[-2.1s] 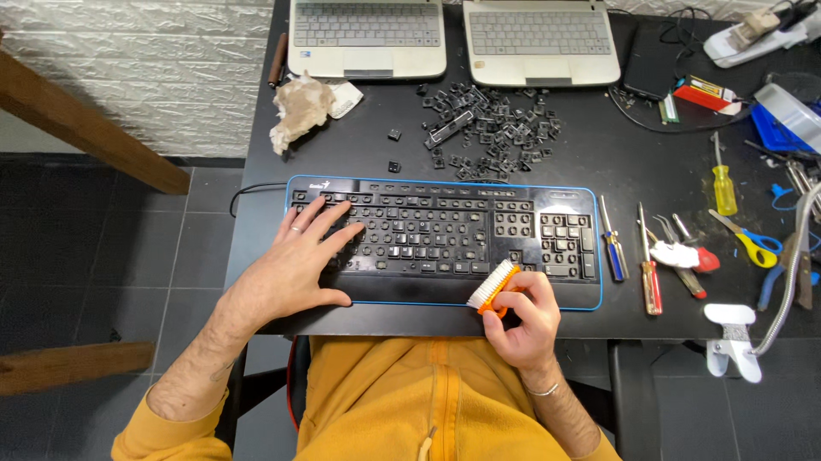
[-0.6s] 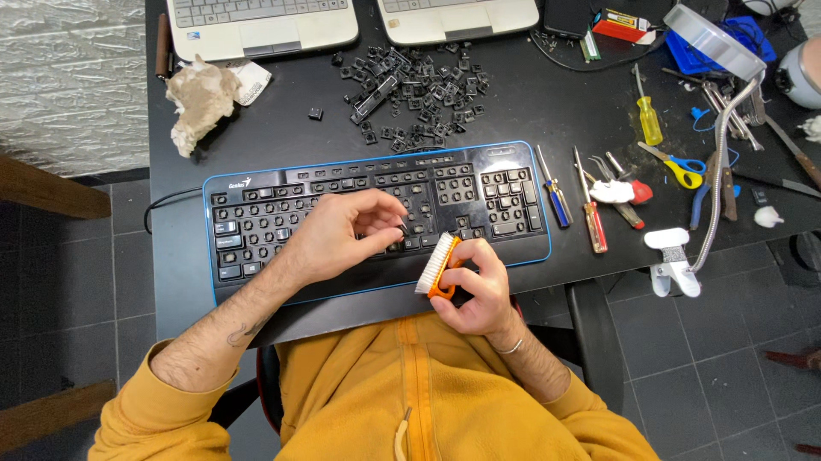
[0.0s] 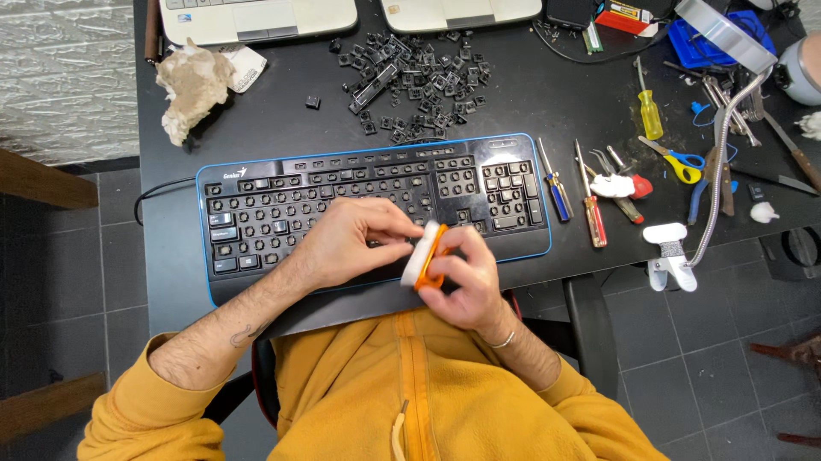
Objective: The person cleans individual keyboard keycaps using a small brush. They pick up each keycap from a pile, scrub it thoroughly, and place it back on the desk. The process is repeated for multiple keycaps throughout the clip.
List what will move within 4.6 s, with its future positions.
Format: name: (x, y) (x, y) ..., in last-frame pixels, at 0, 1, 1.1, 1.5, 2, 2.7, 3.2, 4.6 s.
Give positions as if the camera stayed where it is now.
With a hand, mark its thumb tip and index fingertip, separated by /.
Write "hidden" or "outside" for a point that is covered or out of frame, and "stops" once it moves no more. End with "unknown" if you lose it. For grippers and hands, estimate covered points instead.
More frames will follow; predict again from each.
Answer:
orange brush with white bristles: (425, 256) (427, 241) (436, 221) (437, 242) (430, 249) (438, 236) (436, 233) (422, 250)
left hand: (410, 248)/(423, 228) (403, 237)/(414, 221) (403, 240)/(413, 224) (402, 228)/(417, 217) (410, 250)/(413, 217) (403, 239)/(407, 220) (406, 254)/(408, 239) (404, 248)/(413, 229)
right hand: (423, 284)/(433, 273) (422, 258)/(437, 258) (424, 244)/(441, 245) (432, 270)/(445, 264) (423, 269)/(440, 268) (437, 256)/(450, 259) (426, 260)/(443, 263) (420, 275)/(434, 270)

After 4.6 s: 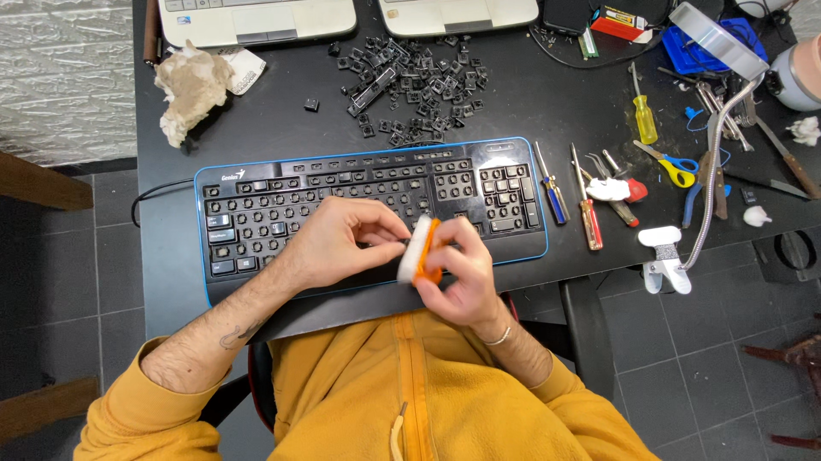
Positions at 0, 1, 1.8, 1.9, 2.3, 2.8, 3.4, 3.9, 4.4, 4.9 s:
orange brush with white bristles: (421, 251) (444, 227) (456, 221) (467, 223) (464, 237) stops
small black keycap: (405, 242) (404, 235) (393, 216) (390, 213) (410, 209) (413, 207) (410, 209) (409, 210) (411, 209) hidden
left hand: (403, 249)/(411, 230) (397, 241)/(408, 222) (386, 216)/(397, 213) (383, 213)/(394, 211) (405, 208)/(413, 208) (409, 210)/(410, 210) (408, 215)/(410, 208) stops
right hand: (418, 276)/(432, 271) (441, 244)/(453, 248) (443, 245)/(457, 246) (454, 247)/(467, 247) (453, 259)/(466, 258) stops

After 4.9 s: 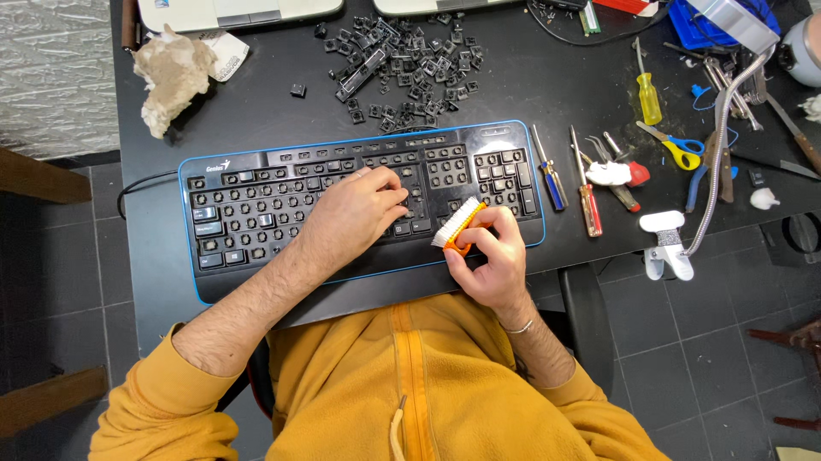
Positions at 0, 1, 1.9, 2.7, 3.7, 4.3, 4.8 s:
left hand: (405, 206)/(402, 202) (393, 197)/(389, 203) (409, 203)/(401, 207) (383, 165)/(391, 161) (391, 157)/(374, 128) (405, 119)/(416, 96) (431, 114)/(427, 110)

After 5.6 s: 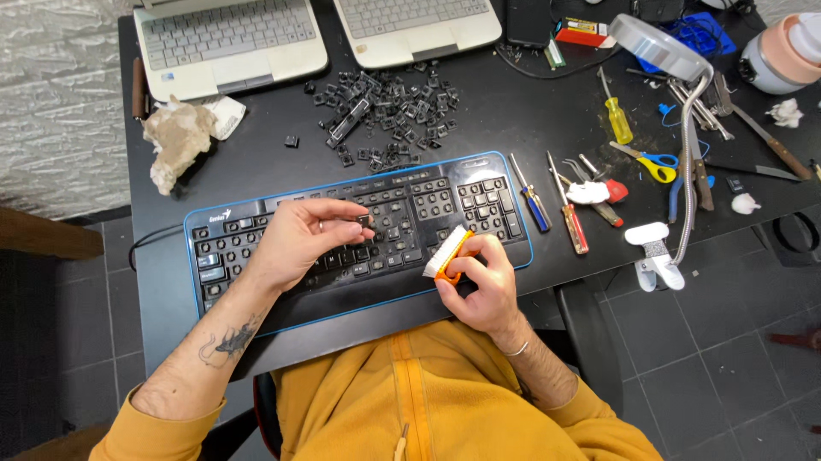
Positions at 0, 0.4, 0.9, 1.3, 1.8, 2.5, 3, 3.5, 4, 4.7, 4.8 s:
orange brush with white bristles: (448, 254) (403, 282) (402, 282) (403, 281) (391, 290) (418, 247) (388, 296) (395, 290) (385, 295) (427, 236) (424, 241)
small black keycap: (366, 220) (384, 245) (390, 256) (390, 256) (387, 255) (374, 253) (383, 249) (385, 258) (384, 257) (385, 264) (379, 250)
left hand: (360, 227)/(366, 209) (379, 247)/(386, 231) (388, 259)/(394, 254) (387, 261)/(393, 256) (383, 257)/(387, 250) (372, 254)/(377, 243) (378, 253)/(378, 237) (381, 267)/(383, 251) (383, 264)/(382, 246) (382, 273)/(383, 255) (380, 261)/(385, 236)
right hand: (439, 277)/(452, 276) (397, 317)/(411, 305) (393, 309)/(410, 303) (394, 308)/(410, 305) (385, 325)/(400, 313) (408, 267)/(422, 266) (376, 337)/(394, 316) (383, 321)/(401, 313) (375, 331)/(390, 321) (413, 261)/(424, 263) (414, 264)/(424, 264)

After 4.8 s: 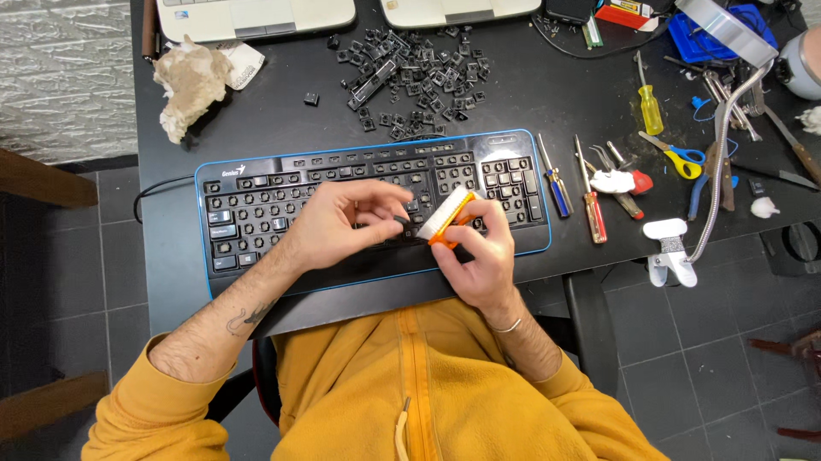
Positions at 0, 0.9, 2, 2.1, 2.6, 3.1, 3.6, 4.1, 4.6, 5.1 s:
orange brush with white bristles: (448, 216) (436, 222) (419, 252) (409, 258) (426, 249) (431, 231) (429, 230) (447, 218) (417, 252) (435, 221)
small black keycap: (402, 222) (403, 227) (401, 225) (404, 230) (394, 217) (404, 240) (402, 240) (410, 256) (406, 218) (406, 232)
left hand: (402, 233)/(409, 208) (400, 235)/(401, 221) (399, 232)/(404, 217) (402, 235)/(411, 221) (393, 228)/(399, 200) (403, 244)/(409, 231) (401, 246)/(407, 231) (406, 260)/(412, 248) (401, 223)/(408, 208) (403, 236)/(405, 220)
right hand: (436, 239)/(445, 240) (412, 252)/(445, 245) (402, 284)/(443, 268) (393, 295)/(434, 275) (412, 286)/(443, 249) (407, 271)/(425, 238) (407, 265)/(424, 233) (423, 251)/(442, 225) (403, 292)/(415, 258) (415, 250)/(427, 226)

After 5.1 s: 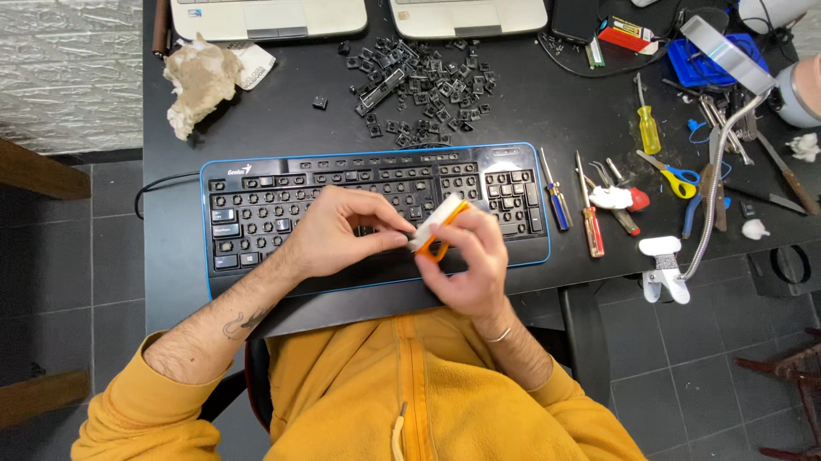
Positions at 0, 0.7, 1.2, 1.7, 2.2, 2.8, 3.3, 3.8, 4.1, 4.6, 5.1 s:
orange brush with white bristles: (440, 227) (428, 246) (453, 234) (453, 251) stops
small black keycap: (410, 237) (407, 228) (403, 220) (380, 209) (237, 245) (240, 246) (241, 245) (245, 244) (247, 243) (244, 244) hidden
left hand: (408, 241)/(410, 224) (404, 235)/(406, 219) (400, 230)/(406, 208) (381, 226)/(383, 194) (241, 253)/(240, 233) (242, 258)/(241, 238) (242, 256)/(242, 238) (244, 253)/(247, 240) (245, 250)/(246, 242) (236, 237)/(231, 230) (246, 242)/(196, 232)
right hand: (418, 254)/(432, 232) (412, 280)/(430, 255) (436, 257)/(457, 237) (432, 276)/(452, 255) (436, 272)/(460, 252) stops

